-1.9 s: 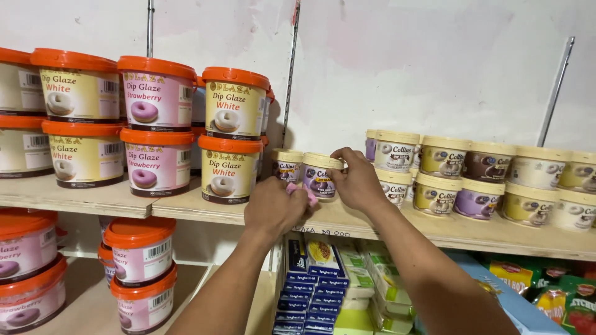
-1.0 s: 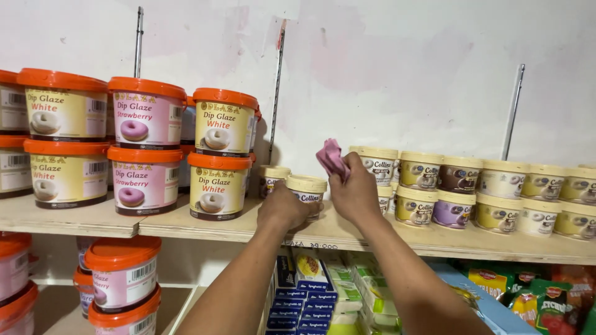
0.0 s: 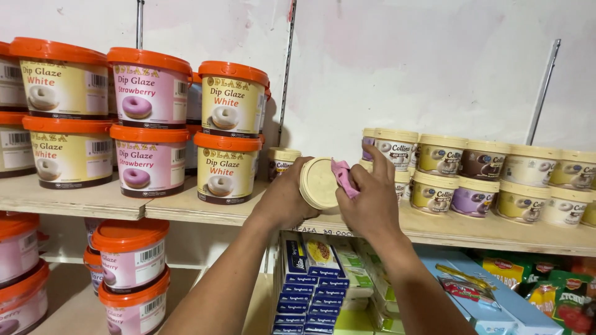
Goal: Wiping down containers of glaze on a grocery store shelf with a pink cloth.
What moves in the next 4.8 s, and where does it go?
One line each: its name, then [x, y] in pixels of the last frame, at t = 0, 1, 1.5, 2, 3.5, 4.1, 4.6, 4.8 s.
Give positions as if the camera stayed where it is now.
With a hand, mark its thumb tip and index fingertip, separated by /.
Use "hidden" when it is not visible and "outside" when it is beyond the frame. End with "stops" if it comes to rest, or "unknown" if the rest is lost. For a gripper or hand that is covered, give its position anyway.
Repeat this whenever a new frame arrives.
pink cloth: [345, 179] [330, 170] [336, 195] [325, 178] [339, 174] [320, 161] [384, 179] [397, 181]
small purple Collins glaze tub: [319, 183] [315, 177] [319, 181] [321, 168] [323, 185] [315, 180] [315, 184] [320, 183]
right hand: [343, 190]/[355, 191] [320, 179]/[325, 166] [330, 206]/[328, 200] [311, 191]/[310, 180] [342, 181]/[339, 175] [328, 174]/[323, 171] [321, 186]/[319, 188] [336, 167]/[331, 166]

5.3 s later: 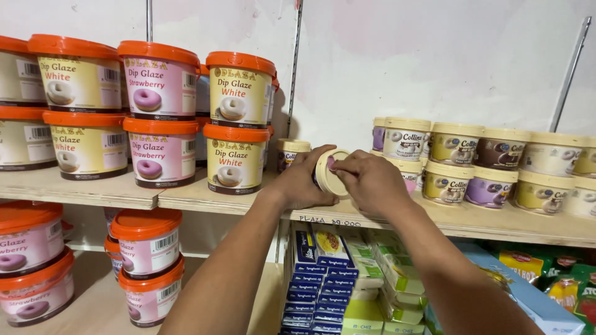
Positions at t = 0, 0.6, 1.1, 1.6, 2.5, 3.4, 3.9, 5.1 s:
pink cloth: [332, 165] [384, 185] [339, 160] [404, 174] [402, 182] [333, 151] [335, 149] hidden
small purple Collins glaze tub: [331, 173] [315, 182] [329, 179] [319, 159] [325, 183] [320, 176] [316, 167] [338, 163]
left hand: [338, 203]/[334, 151] [315, 136]/[330, 154] [330, 156]/[325, 158] [299, 136]/[309, 140] [322, 147]/[328, 159] [331, 209]/[326, 160] [333, 200]/[323, 153] [348, 158]/[336, 162]
right hand: [341, 178]/[333, 171] [319, 183]/[312, 180] [348, 172]/[344, 169] [338, 175]/[333, 179] [334, 203]/[333, 207] [329, 130]/[330, 122] [345, 134]/[336, 123] [356, 156]/[344, 146]

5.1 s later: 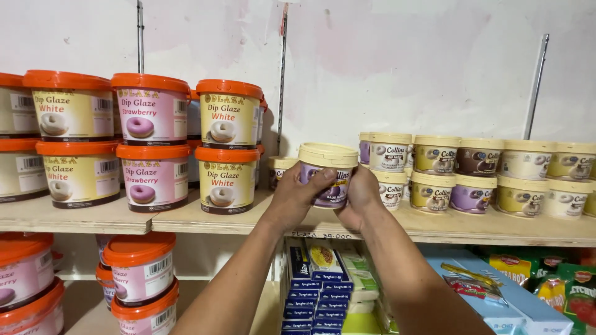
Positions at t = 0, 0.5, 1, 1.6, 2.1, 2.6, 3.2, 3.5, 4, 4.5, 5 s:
pink cloth: hidden hidden [329, 209] [354, 169] [347, 184] [342, 197] [303, 199] stops
small purple Collins glaze tub: [328, 175] [330, 181] [339, 176] [347, 180] [356, 173] [347, 174] [335, 192] [330, 182] [330, 179] [330, 176] [328, 175]
left hand: [336, 171]/[326, 174] [329, 169]/[336, 168] [325, 156]/[310, 175] [354, 168]/[343, 170] [337, 179]/[339, 172] [334, 186]/[335, 180] [292, 195]/[298, 189] [290, 196]/[293, 193] stops
right hand: [345, 168]/[334, 159] [362, 157]/[372, 145] [342, 153]/[351, 155] [350, 157]/[354, 162] [370, 158]/[369, 160] [362, 154]/[364, 158] [338, 185]/[341, 175] [342, 179]/[341, 170] [343, 176]/[343, 169] [340, 169]/[340, 166] [339, 165]/[338, 167]

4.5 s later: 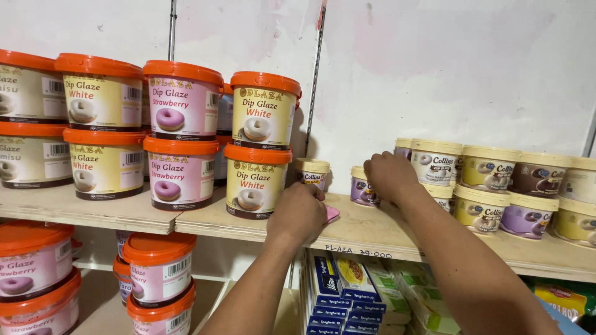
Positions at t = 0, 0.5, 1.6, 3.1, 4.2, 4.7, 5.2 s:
pink cloth: [332, 214] [331, 213] [332, 214] [393, 174] [395, 168] [397, 177] [398, 153]
small purple Collins glaze tub: [365, 186] [363, 184] [382, 187] stops
small purple Collins glaze tub: [313, 175] [313, 175] [313, 174] [358, 196] [365, 203] [366, 196] [367, 195]
left hand: [319, 210]/[323, 206] [319, 208]/[322, 205] [320, 206]/[322, 203] [370, 226]/[343, 177] [365, 231]/[356, 176] [371, 228]/[354, 175] [365, 228]/[353, 171]
right hand: [373, 178]/[373, 174] [372, 172]/[370, 175] [323, 173]/[321, 164] [390, 193]/[395, 165] [378, 185]/[380, 186] [399, 213]/[391, 212] [381, 184]/[382, 186]

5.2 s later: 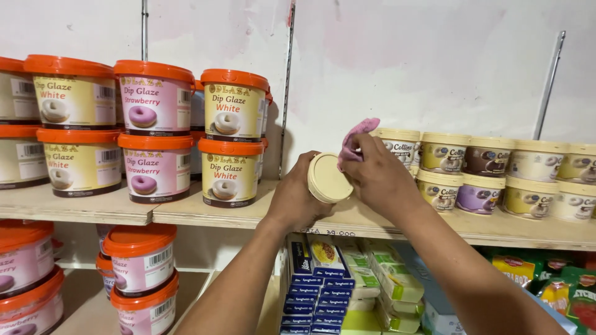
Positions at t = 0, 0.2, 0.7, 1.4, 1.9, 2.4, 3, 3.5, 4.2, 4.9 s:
pink cloth: [357, 141] [363, 161] [341, 142] [362, 149] [333, 183] [341, 146] [340, 156] [339, 168] [310, 160] [373, 138]
small purple Collins glaze tub: [329, 178] [332, 174] [326, 175] [317, 173] [307, 163] [303, 167] [313, 172] [320, 177] [315, 183] [322, 178]
left hand: [330, 207]/[320, 159] [324, 200]/[325, 152] [318, 203]/[318, 153] [333, 192]/[301, 157] [317, 154]/[310, 163] [329, 179]/[291, 154] [327, 194]/[301, 156] [323, 208]/[318, 160] [318, 207]/[312, 168] [323, 210]/[316, 163]
right hand: [343, 168]/[345, 171] [351, 191]/[354, 194] [340, 168]/[345, 172] [357, 150]/[356, 140] [340, 170]/[329, 177] [334, 149]/[337, 146] [336, 150]/[345, 155] [327, 179]/[333, 164] [319, 172]/[317, 166] [340, 169]/[337, 164]

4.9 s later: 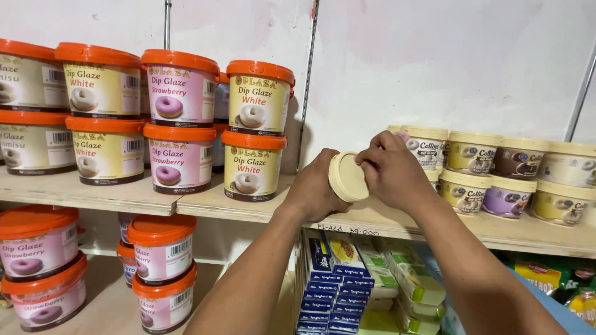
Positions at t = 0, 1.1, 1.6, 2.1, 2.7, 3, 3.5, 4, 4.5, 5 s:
pink cloth: [401, 138] [370, 166] [392, 144] [362, 177] [348, 179] [340, 181] [334, 186] [329, 190] stops
small purple Collins glaze tub: [346, 177] [347, 175] [343, 164] [334, 170] [364, 185] [364, 186] [362, 181] [363, 187] [372, 189] [378, 189]
left hand: [347, 210]/[340, 161] [344, 203]/[341, 156] [347, 191]/[333, 148] [333, 164]/[345, 163] [367, 169]/[343, 193] [349, 174]/[349, 183] [361, 200]/[354, 209] [331, 203]/[331, 192] [341, 195]/[315, 185] [343, 196]/[317, 184]
right hand: [365, 168]/[362, 163] [365, 174]/[368, 157] [366, 188]/[366, 184] [370, 161]/[357, 158] [370, 163]/[377, 163] [360, 176]/[379, 169] [353, 177]/[373, 169] [374, 185]/[376, 173] [390, 188]/[387, 177] [396, 187]/[395, 177]

